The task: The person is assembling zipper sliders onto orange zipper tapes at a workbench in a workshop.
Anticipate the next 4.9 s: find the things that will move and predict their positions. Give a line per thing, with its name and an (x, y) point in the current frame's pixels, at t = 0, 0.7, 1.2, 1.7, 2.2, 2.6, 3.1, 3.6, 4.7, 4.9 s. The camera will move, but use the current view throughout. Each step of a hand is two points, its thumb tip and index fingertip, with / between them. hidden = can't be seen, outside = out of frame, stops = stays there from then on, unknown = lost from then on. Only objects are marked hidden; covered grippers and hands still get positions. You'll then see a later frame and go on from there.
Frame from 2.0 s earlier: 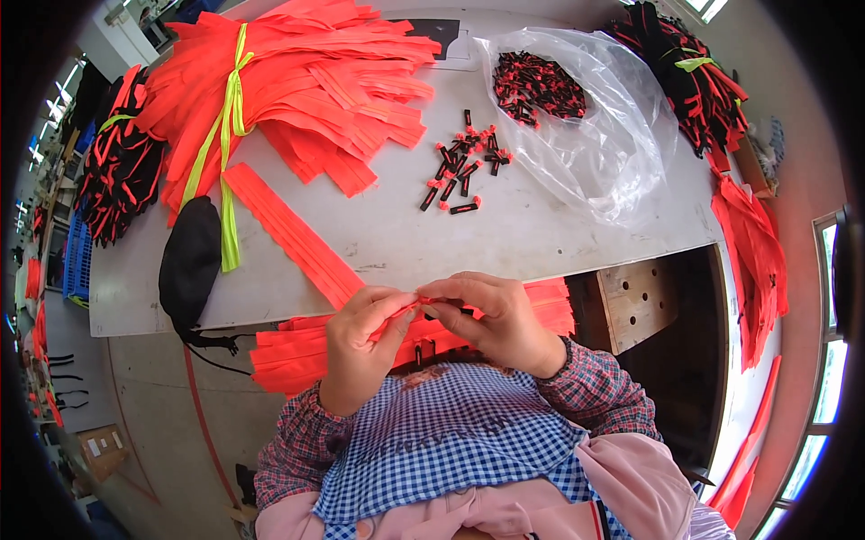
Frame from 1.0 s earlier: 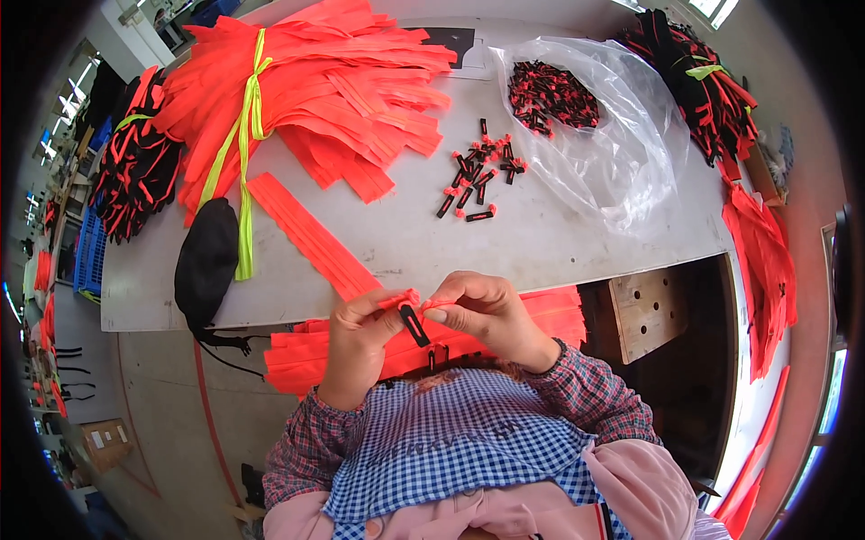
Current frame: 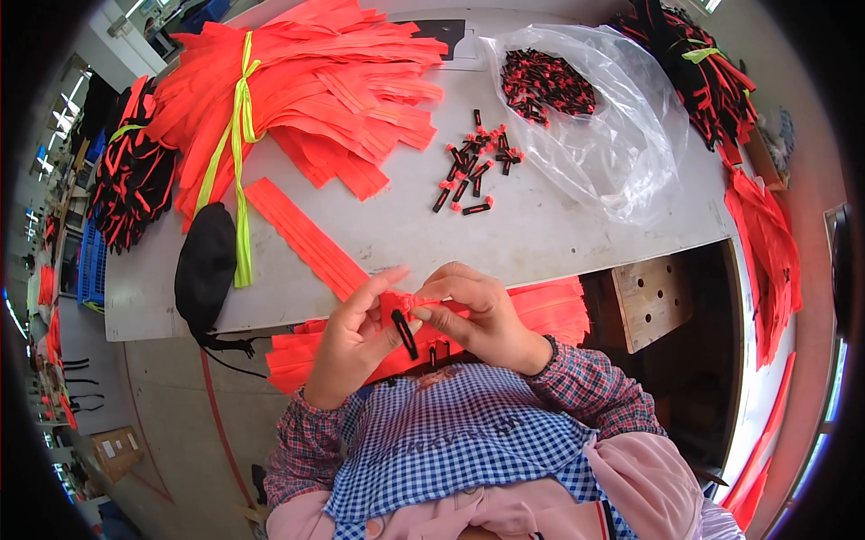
orange zipper tape: (349, 283) (360, 299) (359, 299) (360, 299) (359, 298) (364, 294) (369, 293) (432, 298) (419, 351) (420, 347)
zipper slider with black pull: (404, 331) (409, 341) (412, 344) (419, 345) (415, 339) (431, 347) (466, 308) (501, 269) hidden hidden
left hand: (413, 322)/(416, 290) (408, 343)/(417, 326) (416, 343)/(421, 329) (417, 344)/(423, 328) (417, 340)/(422, 322) (421, 338)/(427, 319) (441, 332)/(439, 317) (412, 326)/(401, 307) (407, 308)/(406, 277) (404, 302)/(401, 280)
right hand: (423, 316)/(418, 306) (425, 352)/(422, 330) (428, 353)/(430, 332) (431, 354)/(437, 330) (428, 351)/(435, 331) (433, 344)/(437, 326) (463, 281)/(463, 285) (642, 178)/(624, 180) (417, 301)/(410, 288) (417, 297)/(414, 298)

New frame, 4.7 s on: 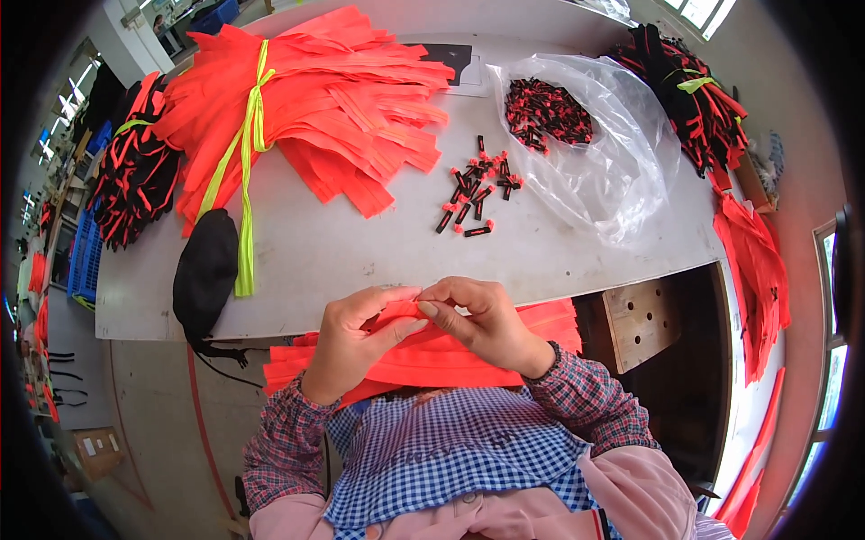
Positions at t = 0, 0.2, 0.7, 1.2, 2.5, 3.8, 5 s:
orange zipper tape: (426, 362) (426, 359) (432, 352) (423, 349) (404, 365) (407, 371) (409, 370)
zipper slider with black pull: (478, 231) (478, 231) (478, 231) (479, 244) (409, 324) hidden (422, 346)
left hand: (416, 321)/(416, 291) (412, 315)/(411, 294) (403, 322)/(413, 303) (379, 304)/(377, 289) (392, 310)/(393, 289) (395, 343)/(400, 324) (407, 344)/(401, 325)
right hand: (426, 314)/(419, 302) (425, 311)/(421, 312) (458, 251)/(457, 258) (476, 232)/(481, 236) (419, 302)/(407, 299) (410, 354)/(407, 331) (409, 342)/(406, 332)

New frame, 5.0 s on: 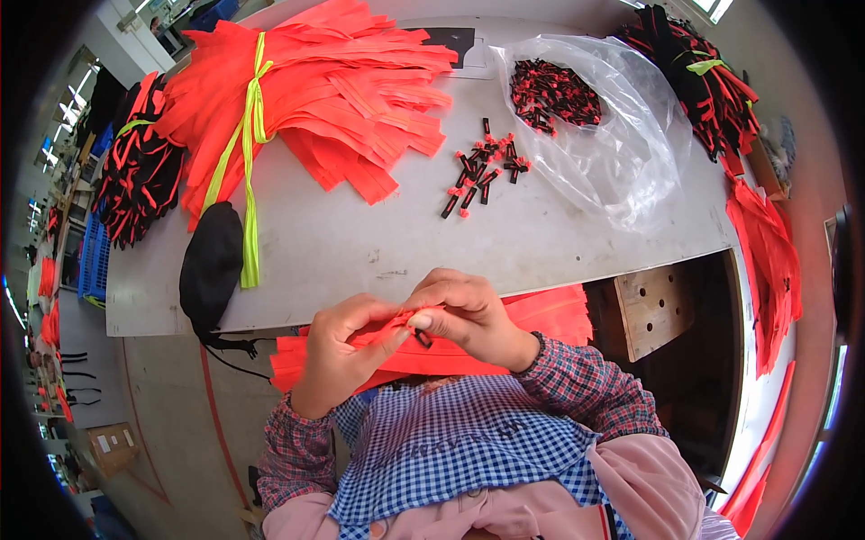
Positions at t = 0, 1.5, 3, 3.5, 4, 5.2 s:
orange zipper tape: (412, 360) (438, 352) stops
small pile of black and orange sliders: (482, 165) (482, 165) (457, 199) (465, 194) stops
left hand: (408, 333)/(402, 314) (365, 366)/(350, 348) unknown
right hand: (410, 331)/(407, 321) (589, 273)/(593, 268) (462, 193)/(458, 170) (482, 186)/(482, 167) (494, 179)/(495, 164) (475, 222)/(470, 210)

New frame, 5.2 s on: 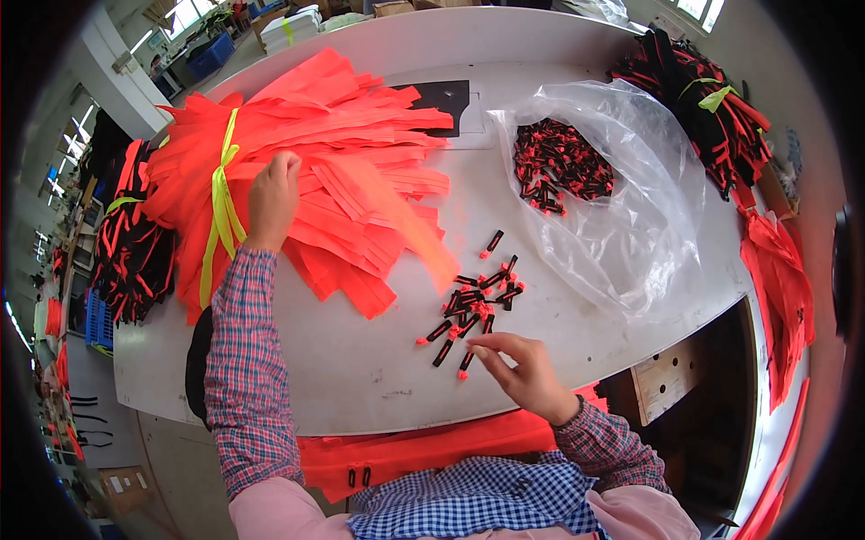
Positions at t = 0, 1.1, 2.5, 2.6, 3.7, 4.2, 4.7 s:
orange zipper tape: (372, 189) (337, 435) (355, 455) (356, 454) (347, 450) (359, 470) (356, 467)
zipper slider with black pull: (465, 363) (465, 363) (465, 363) (465, 363) (491, 453) (469, 479) (453, 468)
left hand: (300, 164)/(294, 160) (381, 451)/(373, 446) (433, 458)/(440, 448) (435, 459)/(441, 448) (417, 449)/(409, 438) (438, 465)/(438, 456) (439, 464)/(435, 454)
right hand: (482, 355)/(477, 339) (462, 468)/(464, 448) (443, 433)/(445, 448) (445, 433)/(446, 448) (490, 415)/(468, 415) (461, 445)/(450, 447) (451, 451)/(447, 450)

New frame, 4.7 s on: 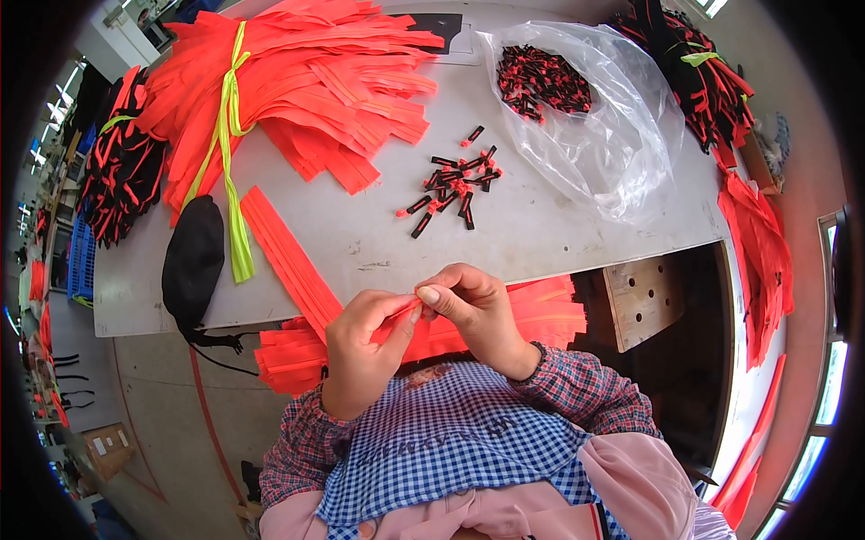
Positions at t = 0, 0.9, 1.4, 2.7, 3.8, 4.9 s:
orange zipper tape: (324, 313) (320, 304) (330, 302) (317, 325) (324, 341) (366, 325)
zipper slider with black pull: (428, 312) (404, 323) (403, 342) hidden (442, 332) hidden
left hand: (414, 311)/(410, 297) (389, 300)/(392, 270) (402, 316)/(415, 292) (415, 344)/(415, 325) (429, 307)/(427, 294) (473, 342)/(462, 318)
right hand: (426, 293)/(422, 296) (421, 307)/(413, 308) (419, 313)/(413, 311) (419, 348)/(419, 331) (425, 295)/(444, 283) (527, 191)/(513, 165)

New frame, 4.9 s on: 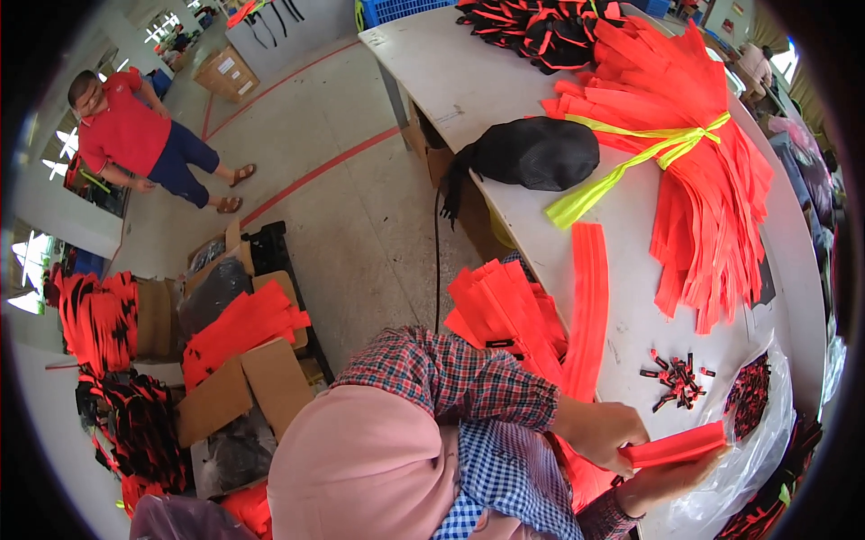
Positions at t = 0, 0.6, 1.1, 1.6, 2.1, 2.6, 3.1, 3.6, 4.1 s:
orange zipper tape: (580, 375) (650, 419) (618, 410) (625, 461) (621, 459) (592, 459) (599, 411) (601, 433) (612, 447)
zipper slider with black pull: hidden (676, 488) (616, 491) hidden hidden hidden (599, 502) (603, 480) (613, 487)
zipper slider with black pull: (655, 376) (655, 376) (655, 376) (655, 376) (655, 376) (655, 376) (655, 376) (657, 374) (675, 437)
left hand: (622, 476)/(624, 456) (610, 380)/(619, 369) (629, 295)/(627, 288) (656, 387)/(688, 357) (641, 389)/(653, 377) (633, 396)/(648, 396) (623, 269)/(630, 258) (637, 348)/(646, 339) (647, 395)/(660, 390)
right hand: (719, 458)/(723, 436) outside (600, 536)/outside (665, 400)/(682, 382) (655, 400)/(657, 387) (644, 389)/(631, 390) (659, 378)/(660, 379) (658, 379)/(657, 380) (672, 429)/(671, 417)

